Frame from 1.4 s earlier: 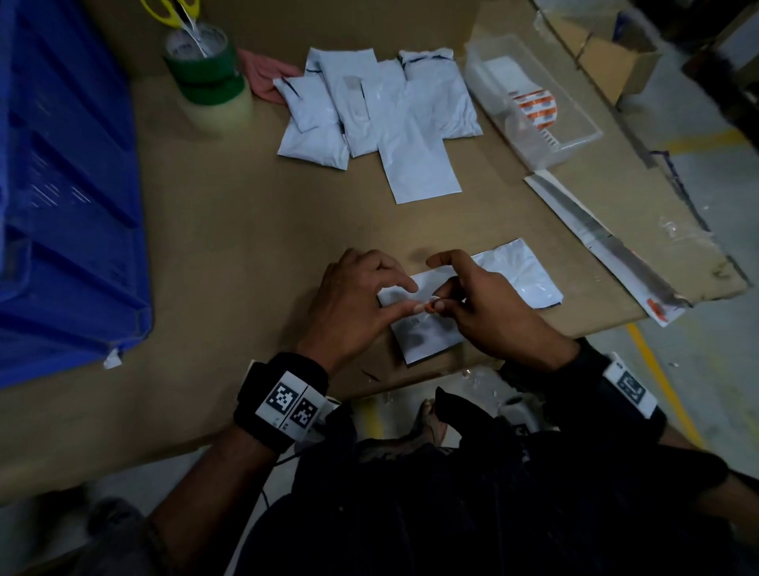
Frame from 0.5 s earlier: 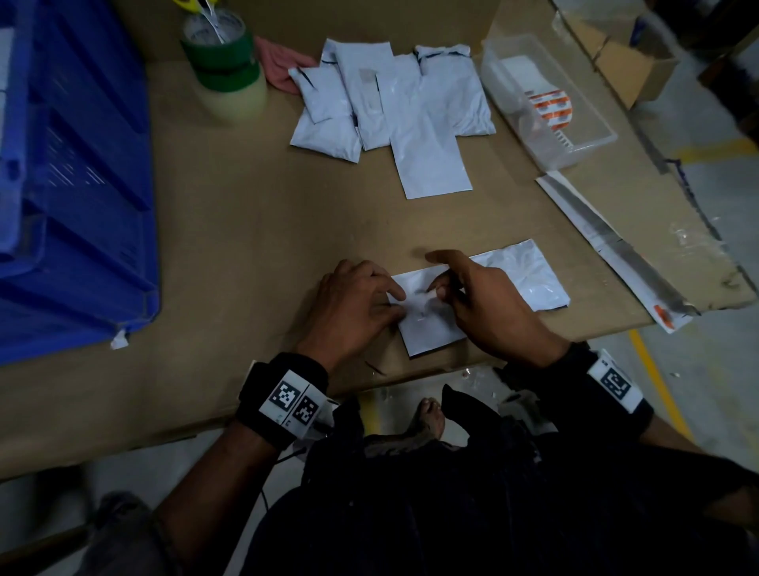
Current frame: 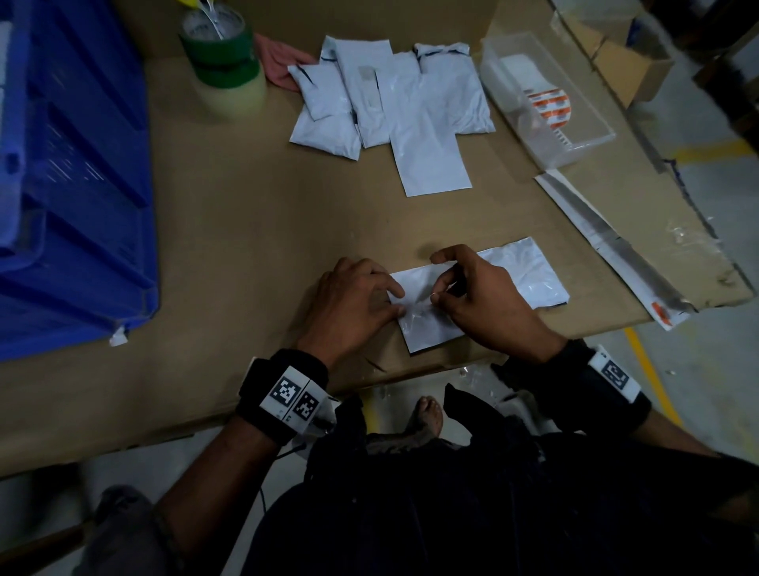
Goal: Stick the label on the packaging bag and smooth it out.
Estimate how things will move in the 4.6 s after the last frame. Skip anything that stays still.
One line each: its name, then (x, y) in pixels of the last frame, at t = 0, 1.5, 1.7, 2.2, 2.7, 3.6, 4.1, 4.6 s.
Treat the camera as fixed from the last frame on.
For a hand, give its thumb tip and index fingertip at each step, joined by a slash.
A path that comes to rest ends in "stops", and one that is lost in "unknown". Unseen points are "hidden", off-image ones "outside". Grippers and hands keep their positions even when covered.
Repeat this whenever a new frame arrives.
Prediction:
small orange and white label: (427, 303) (424, 306) (428, 304) (428, 304) (427, 312) (451, 322) hidden hidden
left hand: (405, 307)/(402, 297) (410, 324)/(401, 292) (410, 324)/(401, 291) (417, 332)/(408, 283) (424, 343)/(413, 292) (433, 324)/(459, 282) (434, 333)/(455, 282) (434, 340)/(457, 281)
right hand: (437, 295)/(435, 263) (419, 300)/(442, 273) (462, 277)/(456, 267) (454, 316)/(451, 301) (442, 307)/(442, 304) (454, 335)/(456, 330) (454, 333)/(454, 328) (449, 326)/(448, 327)

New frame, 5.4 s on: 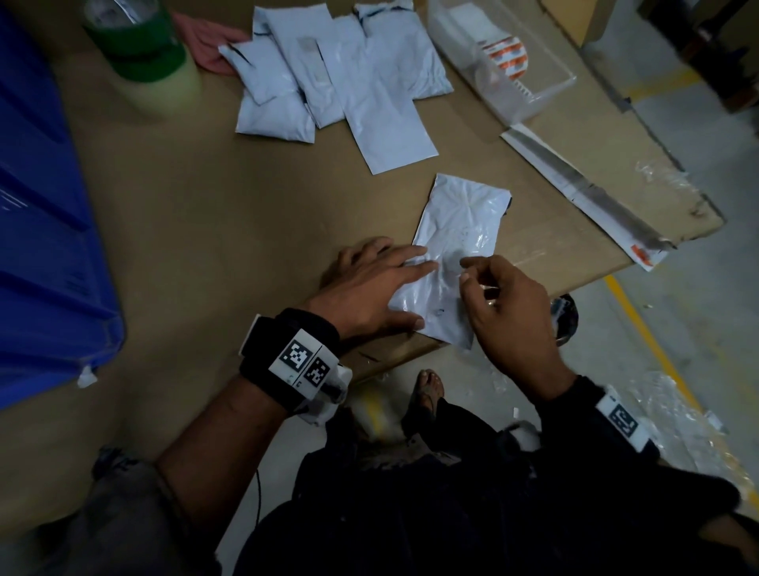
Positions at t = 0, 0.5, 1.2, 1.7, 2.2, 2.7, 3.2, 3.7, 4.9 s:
white plastic packaging bag: (452, 259) (448, 262) (450, 261) (445, 260) (445, 254) (440, 253) stops
small orange and white label: (465, 272) (459, 270) (471, 249) (456, 262) (439, 277) (427, 275) (403, 283) (399, 283) (402, 278)
left hand: (425, 322)/(436, 258) (413, 317)/(428, 260) (406, 299)/(400, 294) (401, 304)/(400, 283) (401, 308)/(381, 272) (396, 312)/(377, 269) (391, 312)/(380, 263) (392, 312)/(381, 264) (399, 307)/(387, 254)
right hand: (470, 272)/(466, 276) (466, 264)/(468, 264) (486, 238)/(467, 240) (462, 264)/(459, 262) (446, 276)/(438, 273) (424, 277)/(439, 274) (399, 282)/(408, 282) (399, 282)/(407, 282) (408, 275)/(412, 271)

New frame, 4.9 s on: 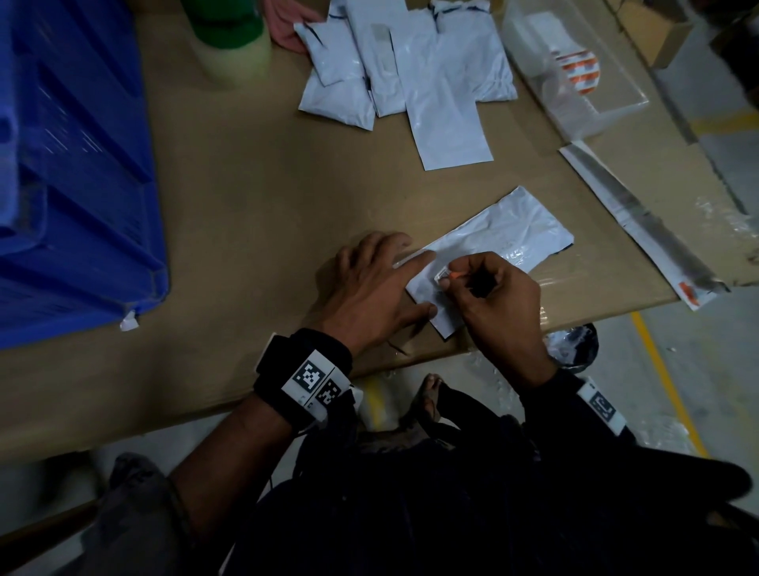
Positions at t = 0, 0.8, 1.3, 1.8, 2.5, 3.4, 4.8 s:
white plastic packaging bag: (484, 257) (484, 257) (484, 257) (484, 257) (484, 257) (486, 262) (497, 282)
left hand: (434, 305)/(429, 251) (434, 307)/(426, 258) (434, 308)/(427, 257) (434, 310)/(427, 258) (434, 309)/(429, 256) (434, 309)/(429, 257) (412, 285)/(409, 267)
right hand: (449, 275)/(454, 272) (442, 282)/(449, 283) (443, 273)/(461, 279) (446, 274)/(463, 267) (457, 311)/(455, 269) (470, 297)/(467, 273) (479, 294)/(465, 268)

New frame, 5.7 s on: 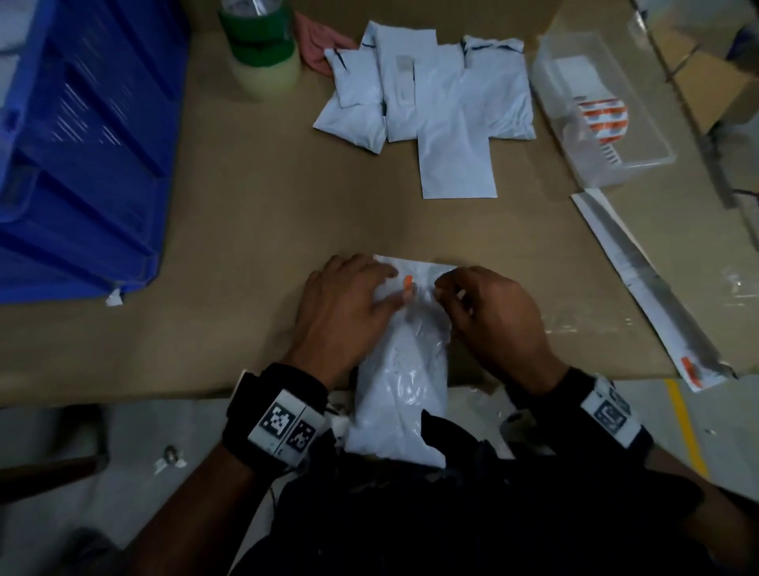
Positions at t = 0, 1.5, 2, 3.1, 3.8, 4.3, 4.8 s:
white plastic packaging bag: (403, 360) (379, 336) (375, 339) (376, 341) (370, 346) (374, 351) (373, 357)
small orange and white label: (410, 286) (384, 263) (381, 268) (386, 270) (351, 291) (324, 307) (324, 307)
left hand: (412, 294)/(395, 275) (401, 311)/(360, 259) (399, 315)/(364, 259) (400, 325)/(373, 258) (398, 324)/(372, 258) (399, 322)/(368, 272) (354, 266)/(353, 257)
right hand: (439, 293)/(437, 291) (398, 278)/(388, 269) (404, 284)/(399, 287) (389, 264)/(402, 265) (398, 275)/(389, 277) (418, 268)/(431, 270) (419, 302)/(406, 299)

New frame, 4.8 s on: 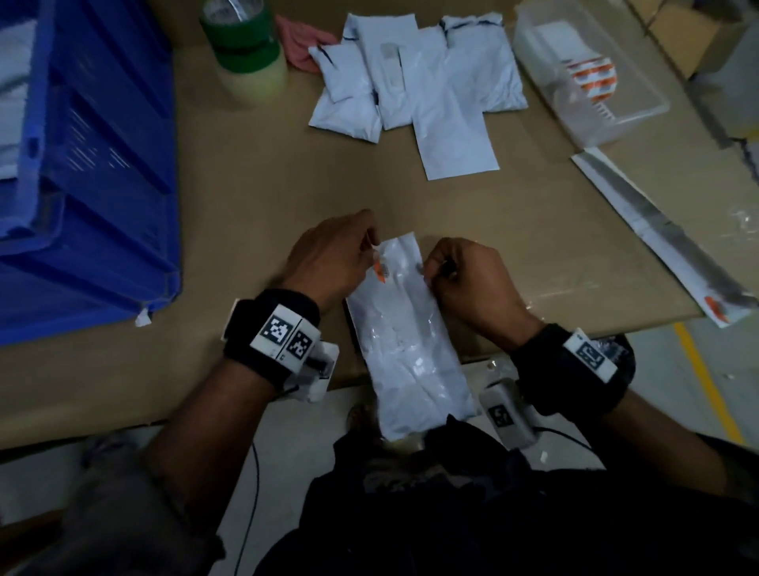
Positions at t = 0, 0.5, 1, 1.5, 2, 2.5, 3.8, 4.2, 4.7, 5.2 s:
white plastic packaging bag: (406, 338) (426, 328) (438, 304) (444, 297) (442, 300) (442, 301) (428, 305) (424, 293) (426, 293) (421, 298)
small orange and white label: (381, 270) (381, 270) (381, 270) (381, 270) (365, 304) hidden (414, 296) (421, 295) (414, 314) (379, 345)
left hand: (373, 253)/(371, 245) (355, 286)/(331, 297) (364, 297)/(365, 266) (377, 331)/(377, 285) (376, 334)/(373, 282) (375, 337)/(373, 279) (364, 321)/(359, 309) (372, 323)/(363, 311) (372, 329)/(380, 315) (369, 352)/(390, 308)
right hand: (442, 280)/(430, 278) (431, 360)/(409, 323) (447, 318)/(429, 299) (416, 316)/(409, 297) (390, 313)/(387, 309) (392, 311)/(388, 310) (434, 295)/(445, 293) (437, 287)/(445, 295) (423, 311)/(442, 308) (407, 340)/(415, 342)

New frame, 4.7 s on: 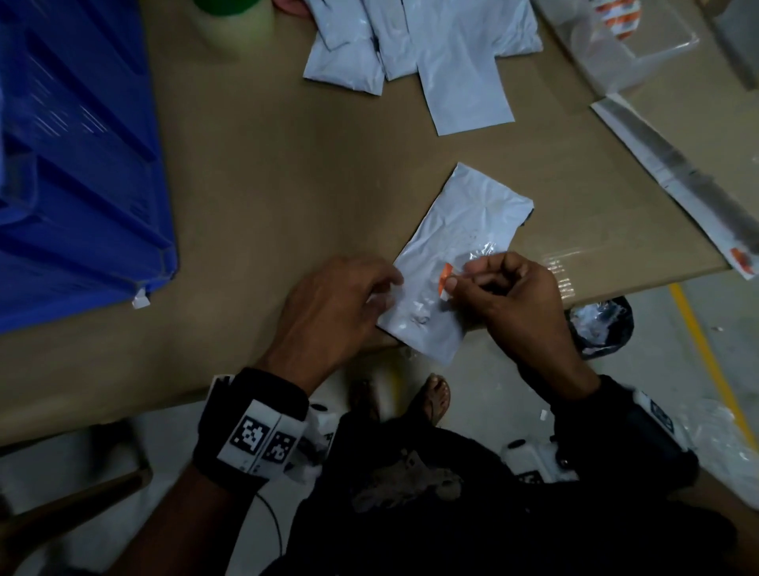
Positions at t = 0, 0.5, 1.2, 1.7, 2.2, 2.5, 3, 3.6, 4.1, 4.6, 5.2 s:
white plastic packaging bag: (451, 259) (445, 265) (440, 263) (440, 263) (440, 263) (440, 263) (440, 263) (454, 260) (473, 250) stops
small orange and white label: (447, 280) (420, 314) (410, 314) (402, 315) (404, 315) (404, 313) (405, 291) (405, 291) (405, 291) (405, 291) hidden
left hand: (393, 301)/(399, 285) (391, 325)/(408, 277) (391, 325)/(406, 276) (391, 326)/(406, 276) (392, 325)/(407, 277) (391, 327)/(406, 276) (390, 329)/(405, 279) (360, 274)/(394, 245) (408, 311)/(382, 251) stops
right hand: (447, 278)/(466, 274) (432, 310)/(440, 312) (423, 312)/(439, 305) (413, 308)/(431, 308) (417, 306)/(420, 307) (417, 301)/(427, 309) (459, 306)/(449, 287) (469, 334)/(441, 282) (419, 313)/(408, 273) (431, 318)/(409, 279) (420, 319)/(407, 278)

